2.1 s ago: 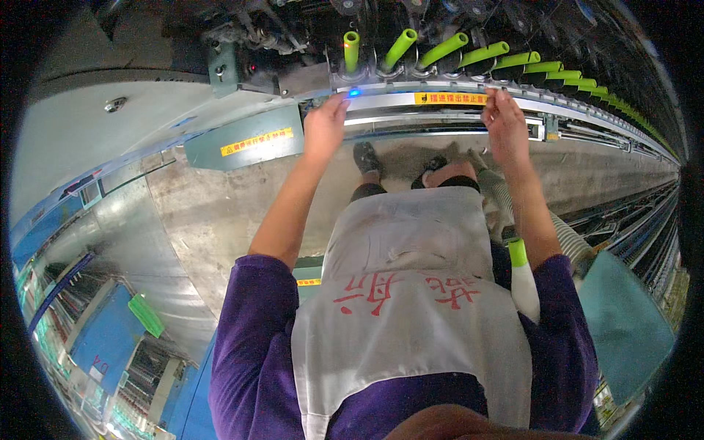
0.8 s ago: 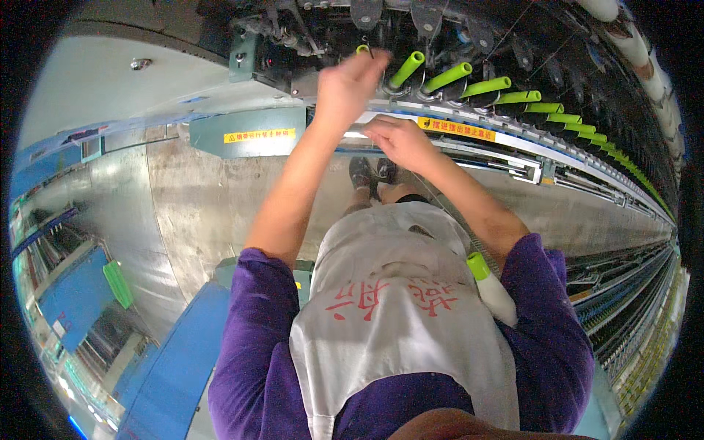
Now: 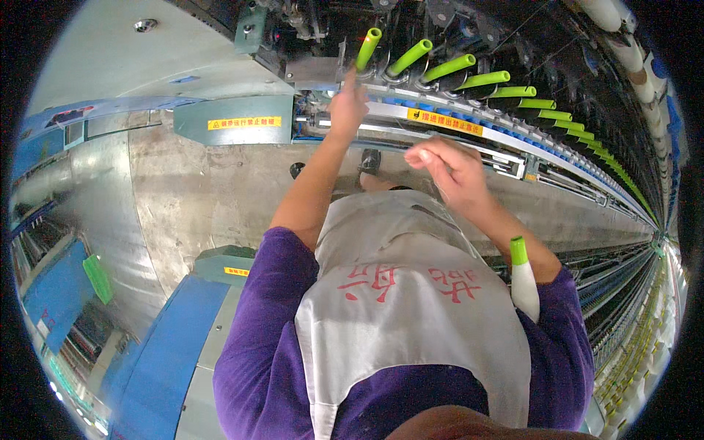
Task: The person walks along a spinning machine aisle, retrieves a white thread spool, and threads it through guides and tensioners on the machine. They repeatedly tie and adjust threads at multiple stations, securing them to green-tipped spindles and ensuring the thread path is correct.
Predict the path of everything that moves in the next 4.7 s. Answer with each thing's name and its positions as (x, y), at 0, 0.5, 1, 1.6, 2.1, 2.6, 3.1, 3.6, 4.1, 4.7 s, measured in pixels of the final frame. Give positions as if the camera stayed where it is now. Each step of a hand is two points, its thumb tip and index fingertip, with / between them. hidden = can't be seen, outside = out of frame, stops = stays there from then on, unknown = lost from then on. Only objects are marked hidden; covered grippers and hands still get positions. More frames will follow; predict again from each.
small white yarn spool on green tube: (524, 282) (524, 282) (524, 282) (468, 312) (266, 198) (117, 252) (108, 229) (50, 184) hidden hidden
left hand: (365, 93)/(354, 68) (368, 90)/(355, 66) (368, 132)/(369, 123) (349, 384)/(378, 368) (200, 191)/(212, 192) (110, 264)/(112, 261) (105, 239)/(107, 238) (107, 241)/(110, 243) unknown
right hand: (425, 156)/(415, 157) (391, 146)/(391, 133) (396, 78)/(395, 75) unknown

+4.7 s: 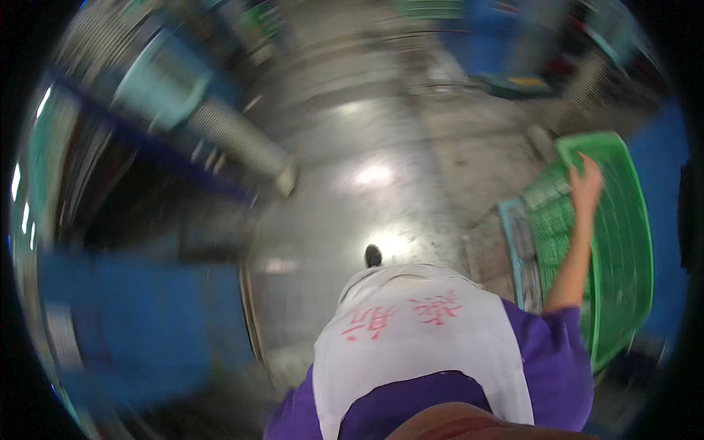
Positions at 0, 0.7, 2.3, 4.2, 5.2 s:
small white yarn spool on green tube: (366, 252) (407, 64) (583, 69) (654, 102) hidden
left hand: (329, 357)/(328, 360) (383, 69)/(383, 71) (582, 63)/(582, 63) (654, 97)/(653, 97) unknown
right hand: (574, 165)/(580, 153) (566, 90)/(574, 86) (616, 84)/(625, 91) unknown

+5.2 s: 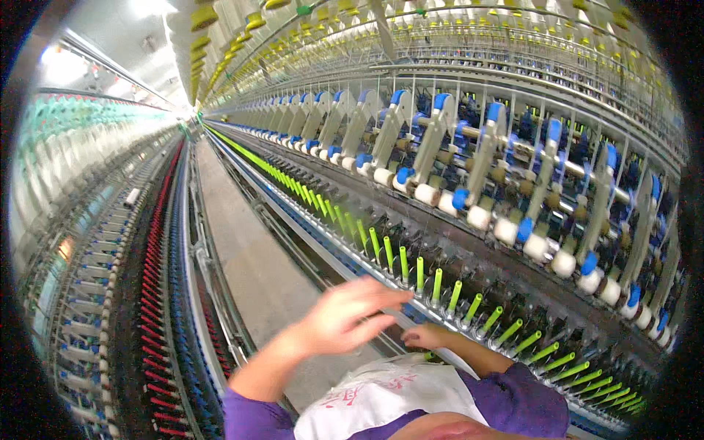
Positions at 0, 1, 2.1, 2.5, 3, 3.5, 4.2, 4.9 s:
nearly empty yellow roving bobbin: hidden hidden (331, 115) (428, 145) (465, 179) (412, 158) (430, 173) (430, 173)
full white roving bobbin on yellow tube: hidden (258, 6) (258, 6) (258, 6) (258, 6) outside (375, 123) (385, 6)
left hand: (386, 321)/(399, 301) (354, 12)/(359, 7) (303, 132)/(311, 110) (388, 144)/(407, 118) (343, 101)/(340, 81) outside (291, 189)/(316, 188) (356, 52)/(363, 47)
right hand: (404, 348)/(400, 342) outside (339, 84)/(317, 76) (398, 101)/(397, 74) (436, 193)/(451, 157) (309, 134)/(305, 109) (336, 126)/(350, 117) (378, 122)/(388, 121)

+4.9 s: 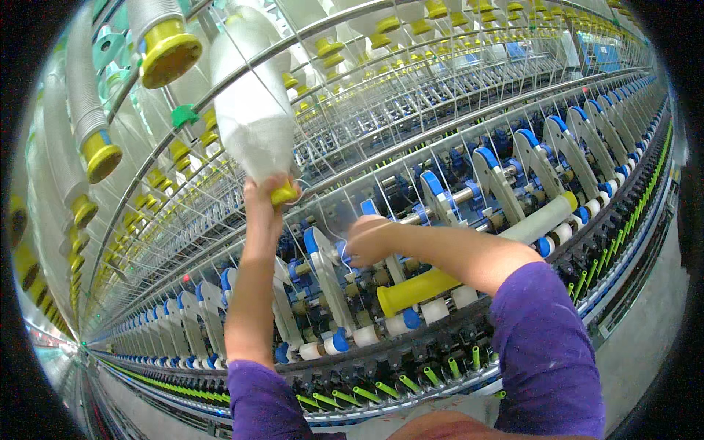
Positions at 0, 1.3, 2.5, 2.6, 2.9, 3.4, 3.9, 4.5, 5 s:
white roving strand: (301, 189) hidden (305, 185) (305, 184) (298, 188) (327, 221) (336, 222) (327, 214) (337, 229)
left hand: (278, 176)/(277, 167) (208, 46)/(235, 37) (273, 60)/(273, 65) (273, 63)/(273, 68) (277, 144)/(273, 139) (324, 196)/(327, 198) (344, 254)/(346, 259) (338, 225)/(335, 230) (351, 272)/(350, 270)
right hand: (354, 263)/(362, 254) (189, 46)/(191, 34) (325, 193)/(325, 185) (326, 190)/(321, 180) (333, 187)/(329, 183) (334, 237)/(341, 231) (325, 213)/(336, 213) (326, 217)/(339, 220) (345, 227)/(347, 225)

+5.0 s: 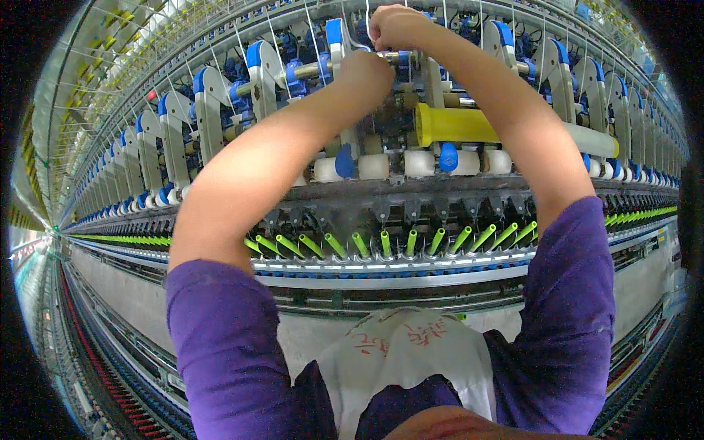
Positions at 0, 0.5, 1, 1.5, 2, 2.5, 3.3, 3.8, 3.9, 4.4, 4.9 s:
white roving strand: (367, 35) (292, 181) (256, 208) (262, 214) (270, 225) (270, 219) (260, 211) (267, 213) (263, 211) (317, 176) (308, 188)
left hand: (370, 87)/(367, 86) (213, 291)/(219, 295) (157, 347)/(167, 343) (155, 330)/(167, 331) (159, 323)/(171, 321) (162, 319)/(173, 318) (169, 316)/(181, 315) (151, 286)/(162, 294) (139, 260)/(151, 272) (339, 70)/(333, 68) (290, 157)/(294, 156)
right hand: (377, 38)/(379, 37) (371, 56)/(370, 51) (373, 68)/(378, 67) (373, 75)/(378, 73) (356, 66)/(374, 69) (358, 82)/(377, 77) (360, 82)/(378, 74) (350, 57)/(366, 68) (342, 55)/(353, 76) (318, 38)/(320, 60) (345, 47)/(351, 53)

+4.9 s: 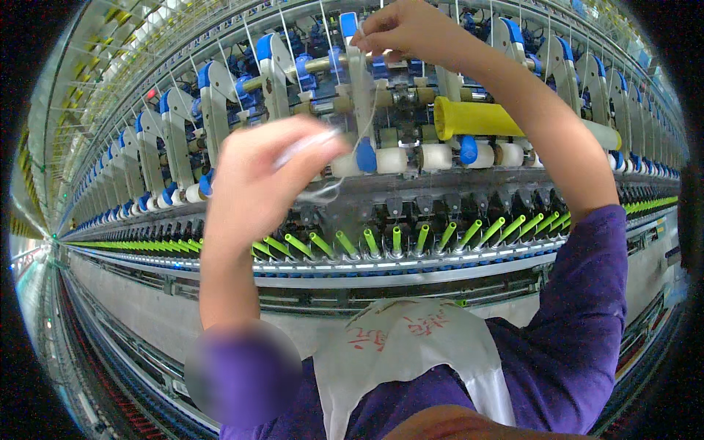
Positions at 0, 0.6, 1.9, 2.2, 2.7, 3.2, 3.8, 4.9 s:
white roving strand: (333, 181) (286, 180) (293, 169) (289, 162) (285, 164) (249, 213) (349, 251) hidden
left hand: (324, 147)/(323, 147) (153, 284)/(174, 274) (158, 241)/(173, 231) (156, 243)/(170, 233) (157, 241)/(171, 232) (242, 225)/(258, 219) (343, 256)/(348, 245) (308, 391)/(311, 382)
right hand: (366, 40)/(370, 47) (376, 48)/(379, 44) (378, 43)/(400, 44) (372, 8)/(387, 9) (349, 104)/(351, 91) (293, 276)/(289, 269) (357, 257)/(358, 250) (328, 362)/(328, 353)

